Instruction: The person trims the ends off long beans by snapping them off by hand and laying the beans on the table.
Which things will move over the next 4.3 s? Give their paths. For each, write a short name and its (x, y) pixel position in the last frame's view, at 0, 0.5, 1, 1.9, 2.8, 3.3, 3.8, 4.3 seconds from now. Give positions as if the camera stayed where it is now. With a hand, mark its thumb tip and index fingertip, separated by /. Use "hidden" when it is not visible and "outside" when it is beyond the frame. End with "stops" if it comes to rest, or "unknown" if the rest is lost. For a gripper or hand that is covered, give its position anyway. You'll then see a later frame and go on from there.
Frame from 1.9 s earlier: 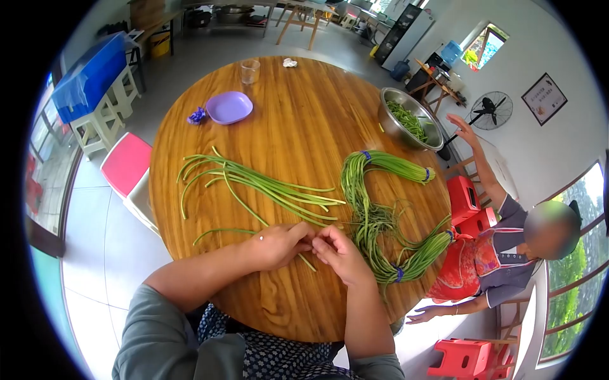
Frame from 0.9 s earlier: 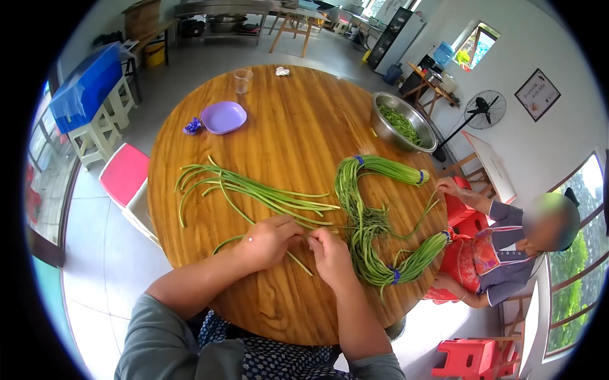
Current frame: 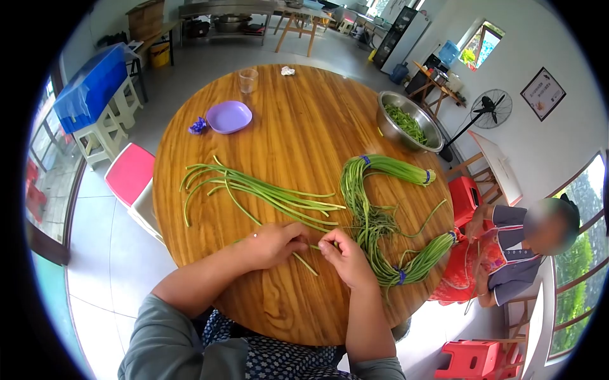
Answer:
long green bean: (290, 243) (278, 239) (303, 241) (312, 231) (316, 227) (316, 227) (380, 228) (315, 239)
left hand: (300, 246)/(302, 240) (305, 239)/(305, 235) (309, 243)/(311, 235) (309, 236)/(308, 232) (305, 231)/(301, 228) (310, 236)/(308, 239) (306, 284)/(317, 279) (307, 248)/(308, 238)
right hand: (320, 245)/(321, 245) (313, 235)/(317, 236) (321, 235)/(321, 234) (318, 231)/(318, 231) (320, 232)/(320, 230) (321, 230)/(321, 226) (374, 214)/(372, 215) (316, 238)/(316, 239)

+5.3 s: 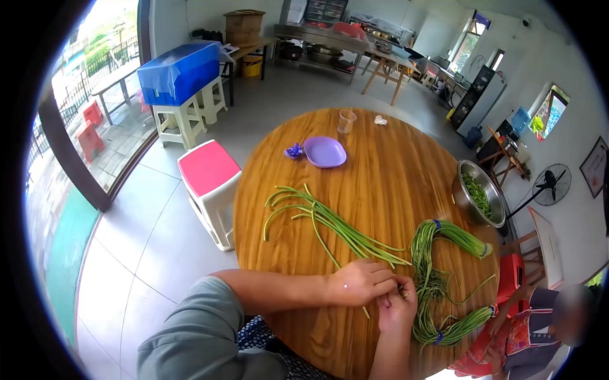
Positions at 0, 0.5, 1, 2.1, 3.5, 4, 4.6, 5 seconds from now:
long green bean: (401, 288) (395, 280) (388, 284) (394, 282) (421, 297) (467, 281) hidden hidden
left hand: (380, 293)/(390, 284) (387, 284)/(388, 279) (376, 282)/(380, 278) (383, 280)/(384, 278) (381, 251)/(385, 244) (388, 273)/(392, 258) (381, 256)/(385, 243) (381, 272)/(387, 264)
right hand: (392, 280)/(394, 278) (409, 280)/(406, 276) (387, 288)/(388, 286) (388, 282)/(389, 285) (438, 287)/(429, 282) (487, 273)/(475, 268) (407, 272)/(405, 267) (377, 296)/(382, 292)

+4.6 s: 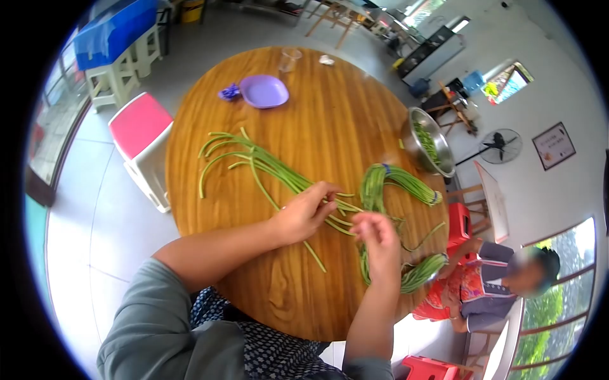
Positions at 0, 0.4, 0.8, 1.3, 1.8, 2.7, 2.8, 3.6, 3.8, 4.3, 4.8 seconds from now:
long green bean: (271, 201) (281, 193) (288, 200) (297, 215) (295, 212) (311, 222) (313, 222) (302, 218) (315, 227) (316, 219) (317, 226)
left hand: (333, 205)/(336, 191) (334, 222)/(340, 213) (331, 235)/(331, 230) (339, 236)/(347, 226) (326, 236)/(328, 232) (333, 237)/(332, 232) (331, 240)/(333, 234) (329, 219)/(328, 217) (335, 239)/(339, 230) (327, 230)/(332, 219) (323, 235)/(327, 232)
right hand: (363, 222)/(360, 216) (331, 248)/(336, 243) (342, 242)/(344, 238) (363, 229)/(362, 226) (341, 243)/(343, 242) (355, 239)/(356, 239) (361, 240)/(361, 239) (349, 215)/(350, 213) (385, 216)/(384, 216) (354, 229)/(356, 230) (331, 241)/(337, 236)

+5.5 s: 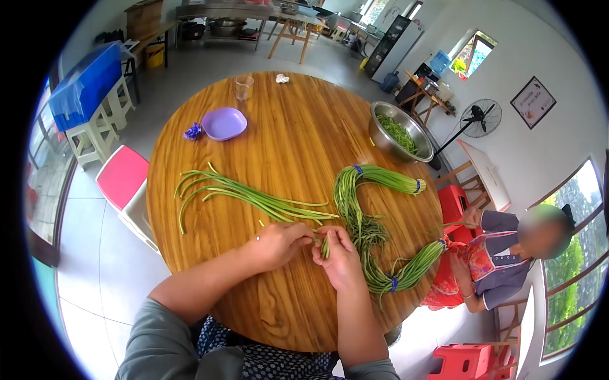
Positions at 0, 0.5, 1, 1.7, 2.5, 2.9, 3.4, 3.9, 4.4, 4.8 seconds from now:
long green bean: (300, 237) (307, 240) (305, 242) (311, 238) (313, 244) (319, 243) (318, 247) (369, 246) (425, 145) hidden
left hand: (308, 243)/(309, 234) (298, 244)/(300, 238) (296, 248)/(299, 243) (305, 246)/(309, 231) (299, 250)/(297, 245) (303, 218)/(305, 219) (315, 236)/(313, 237) (297, 215)/(299, 216) (305, 226)/(305, 221) (293, 231)/(297, 223)
right hand: (331, 231)/(327, 230) (322, 240)/(324, 241) (307, 246)/(313, 243) (316, 242)/(314, 243) (310, 249)/(316, 245) (322, 233)/(321, 233) (329, 227)/(316, 233) (386, 230)/(371, 230) (453, 140)/(434, 148) (362, 205)/(360, 196)

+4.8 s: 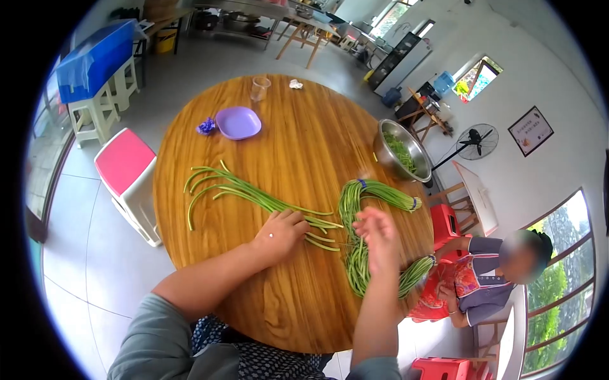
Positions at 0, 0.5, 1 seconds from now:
long green bean: (272, 212) (267, 215) (280, 237)
left hand: (301, 237)/(306, 230) (299, 238)/(302, 235) (318, 253)/(323, 250)
right hand: (369, 218)/(367, 210) (323, 254)/(324, 249) (356, 239)/(352, 237)

